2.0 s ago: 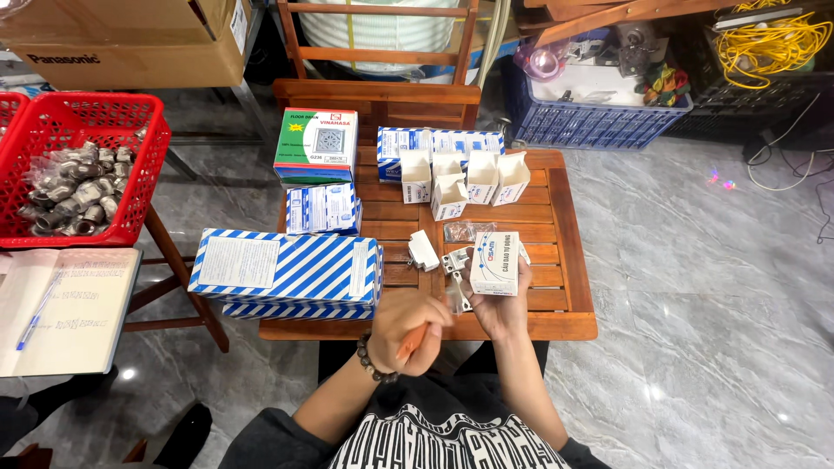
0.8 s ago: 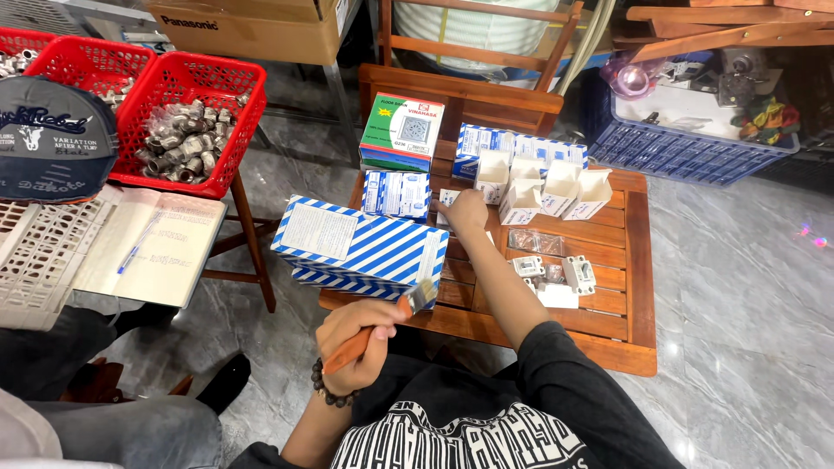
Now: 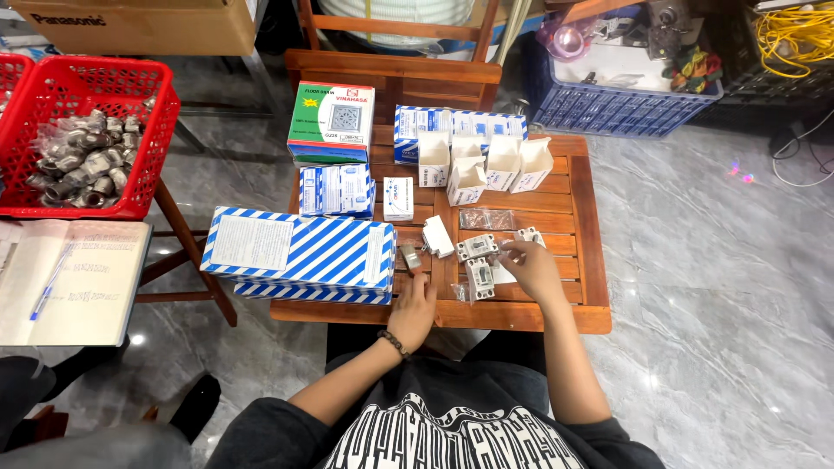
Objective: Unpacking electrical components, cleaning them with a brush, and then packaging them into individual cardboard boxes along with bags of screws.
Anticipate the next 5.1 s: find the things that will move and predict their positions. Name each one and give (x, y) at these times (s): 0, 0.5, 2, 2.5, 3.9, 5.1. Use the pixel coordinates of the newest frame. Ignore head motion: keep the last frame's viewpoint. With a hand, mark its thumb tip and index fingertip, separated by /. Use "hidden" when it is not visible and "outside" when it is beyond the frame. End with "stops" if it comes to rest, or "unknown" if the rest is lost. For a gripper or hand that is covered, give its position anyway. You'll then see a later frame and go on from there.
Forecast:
orange-handled brush: (414, 270) (432, 307) (432, 307) (432, 307) (432, 307) (459, 316)
small white cardboard box: (467, 182) (466, 182) (509, 237) (540, 217) (501, 210) (501, 210)
white circuit breaker: (438, 236) (438, 233) (481, 247) (447, 238) (496, 276) (520, 259)
left hand: (427, 294)/(429, 294) (446, 249)/(439, 218) (472, 236)/(476, 234) (444, 231)/(440, 231) (447, 266)/(450, 249) (479, 318)/(470, 318)
right hand: (500, 259)/(501, 248) (477, 181)/(494, 178) (514, 238)/(501, 231) (564, 217)/(574, 214) (497, 256)/(472, 279) (544, 248)/(501, 238)

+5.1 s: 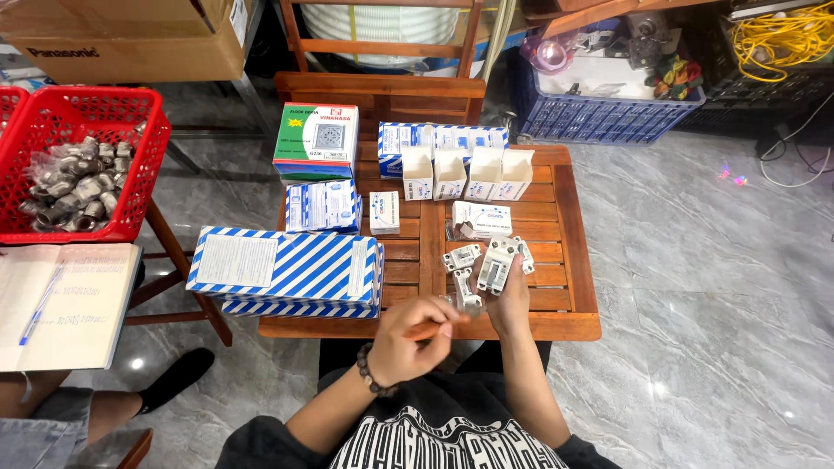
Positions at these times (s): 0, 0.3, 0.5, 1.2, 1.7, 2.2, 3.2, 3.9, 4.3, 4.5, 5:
orange-handled brush: (438, 324) (450, 324) (456, 317) (417, 277) (429, 303) (440, 317) (422, 306) (417, 266) (408, 283) (424, 294) (415, 301)
white circuit breaker: (496, 266) (492, 264) (493, 264) (494, 270) (501, 264) (501, 263) (486, 262) (476, 276) (485, 266) (481, 262) (490, 268)
left hand: (456, 326)/(448, 327) (466, 321)/(457, 323) (474, 320)/(468, 318) (425, 284)/(431, 283) (435, 300)/(444, 306) (454, 316)/(458, 321) (440, 297)/(430, 306) (405, 260)/(406, 259) (417, 276)/(418, 288) (430, 292)/(432, 300) (414, 297)/(410, 302)
right hand: (525, 255)/(483, 246) (516, 257)/(506, 246) (520, 262)/(502, 247) (526, 264)/(498, 250) (529, 253)/(496, 249) (532, 252)/(489, 242) (512, 251)/(481, 246) (491, 265)/(477, 254) (506, 257)/(479, 246) (506, 255)/(480, 251) (504, 262)/(476, 254)

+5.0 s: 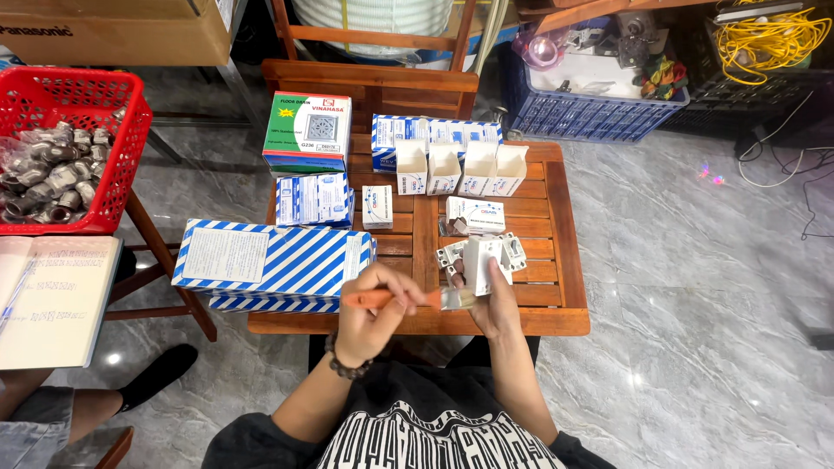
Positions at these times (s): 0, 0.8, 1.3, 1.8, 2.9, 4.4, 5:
orange-handled brush: (409, 300) (416, 303) (412, 259) (408, 251) stops
small white cardboard box: (507, 172) (507, 172) (507, 172) (507, 172) (537, 171) (475, 280) (495, 249)
white circuit breaker: (482, 266) (478, 271) (484, 270) (459, 270) (408, 284) (451, 284) (491, 252)
left hand: (408, 296)/(404, 300) (437, 289)/(434, 298) (420, 293)/(427, 284) (426, 264)/(435, 254) (394, 292)/(387, 258) (443, 302)/(454, 273) (478, 312)/(467, 250)
right hand: (496, 260)/(468, 252) (503, 253)/(457, 260) (487, 270)/(478, 251) (442, 282)/(460, 250) (531, 183)/(549, 161) (489, 298)/(468, 265) (520, 267)/(509, 237)

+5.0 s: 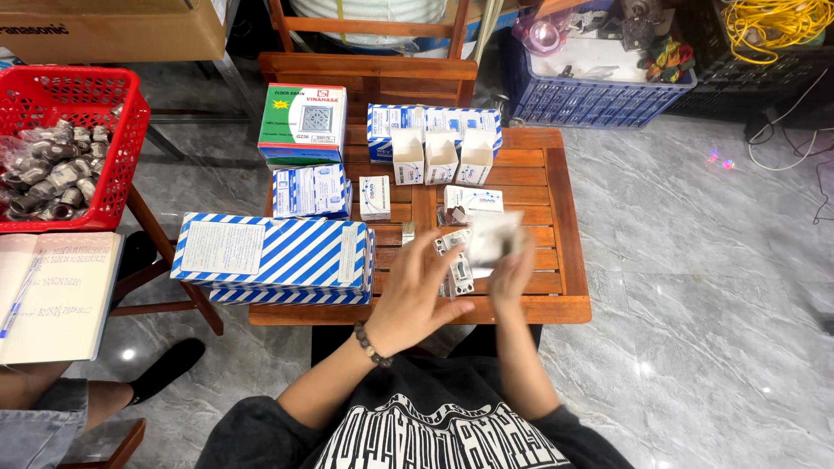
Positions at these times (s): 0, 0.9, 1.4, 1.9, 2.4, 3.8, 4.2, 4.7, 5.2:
orange-handled brush: (408, 237) (408, 237) (408, 237) (408, 237) (401, 250) (430, 298) (430, 288) (422, 270) (404, 252)
small white cardboard box: (494, 240) (548, 194) stops
white circuit breaker: (490, 244) (550, 197) stops
small clear bag of screws: (442, 289) (442, 289) (450, 278) (453, 261) (469, 238) (458, 253) (456, 252) (467, 242) (459, 246)
left hand: (476, 304)/(464, 242) (422, 298)/(419, 276) (438, 286)/(434, 288) (457, 274)/(446, 277) (410, 288)/(407, 254) (453, 289)/(434, 308) (444, 278)/(434, 289) (430, 269)/(430, 254) (410, 277)/(423, 245)
right hand: (520, 258)/(509, 227) (547, 206)/(577, 196) (451, 267)/(453, 258) (466, 246)/(445, 238) (492, 216)/(455, 215) (473, 230)/(437, 232) (476, 230)/(439, 230) (498, 219)/(459, 217) (473, 235)/(451, 221)

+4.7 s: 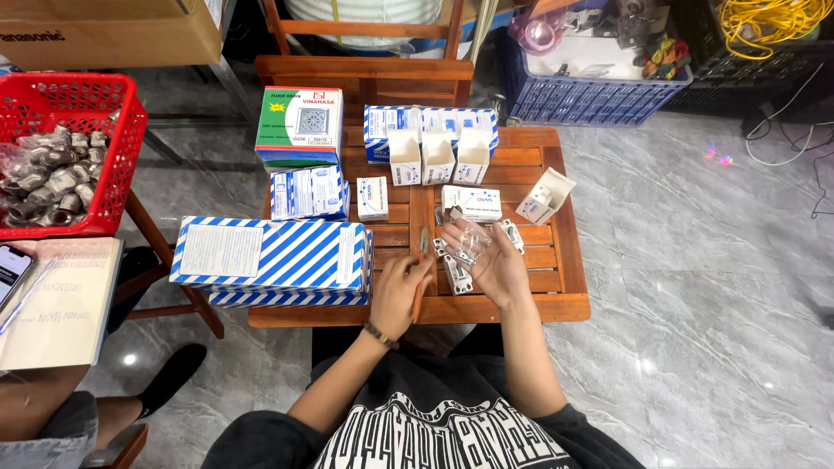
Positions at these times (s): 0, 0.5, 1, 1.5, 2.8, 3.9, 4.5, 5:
orange-handled brush: (421, 275) (403, 257) (399, 242) stops
small white cardboard box: (545, 197) (545, 197) (545, 197) (545, 197) (549, 194) (449, 261) (467, 258) (454, 270)
white circuit breaker: (545, 199) (545, 199) (545, 199) (545, 199) (551, 198) hidden (465, 262) hidden
small clear bag of screws: (465, 245) (458, 250) (453, 280) (442, 279) (424, 279) (451, 273) (483, 269) hidden
left hand: (429, 272)/(429, 257) (410, 281)/(422, 249) (445, 292)/(448, 284) (432, 276)/(435, 274) (411, 279)/(420, 274) (460, 272)/(458, 266) (419, 273)/(427, 247) (446, 267)/(447, 271)
right hand: (496, 222)/(457, 221) (471, 238)/(449, 224) (460, 262)/(435, 254) (450, 266)/(420, 269) (522, 208)/(561, 182) (438, 281)/(464, 260) (464, 283)/(492, 260) (469, 291)/(470, 268)

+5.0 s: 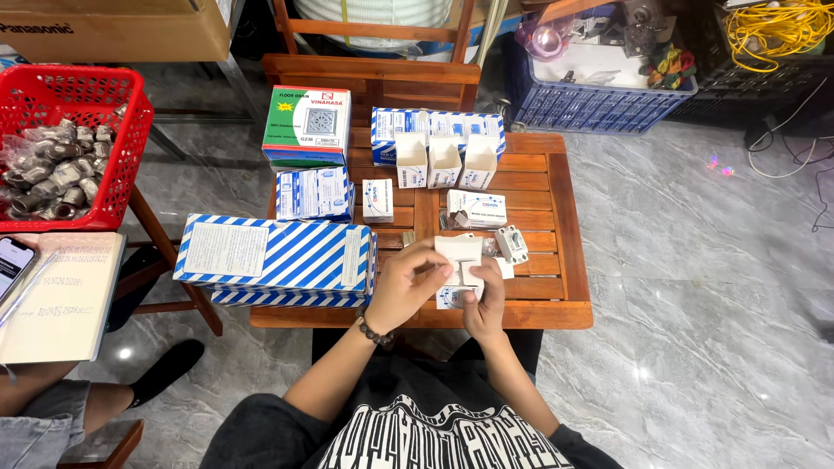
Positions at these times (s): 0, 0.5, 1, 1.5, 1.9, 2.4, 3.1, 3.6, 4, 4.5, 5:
orange-handled brush: (408, 241) (408, 241) (408, 241) (408, 241) (408, 241) (408, 241) (408, 241) (408, 241) (408, 241) (408, 241) (406, 259)
small white cardboard box: (457, 272) (460, 284) (462, 284) (448, 292) (433, 246) (376, 198) stops
white circuit breaker: (454, 244) (454, 244) (454, 244) (454, 244) (454, 244) (454, 244) (454, 244) (454, 244) (457, 240) (474, 245) (480, 252)
left hand: (449, 270)/(450, 273) (452, 282)/(464, 268) (453, 285)/(468, 274) (453, 284)/(458, 269) (415, 258)/(420, 238) (324, 268)/(337, 256) (363, 272)/(376, 266) (436, 258)/(443, 237) (446, 258)/(443, 217) (458, 265)/(450, 232) (412, 290)/(422, 285)
right hand: (471, 293)/(472, 271) (485, 285)/(484, 249) (481, 287)/(486, 252) (469, 288)/(464, 271) (443, 237)/(453, 213) (380, 181)/(392, 177) (468, 177)/(505, 141) (493, 186)/(517, 158) (501, 219)/(518, 199) (491, 227)/(471, 225) (503, 234)/(469, 230)

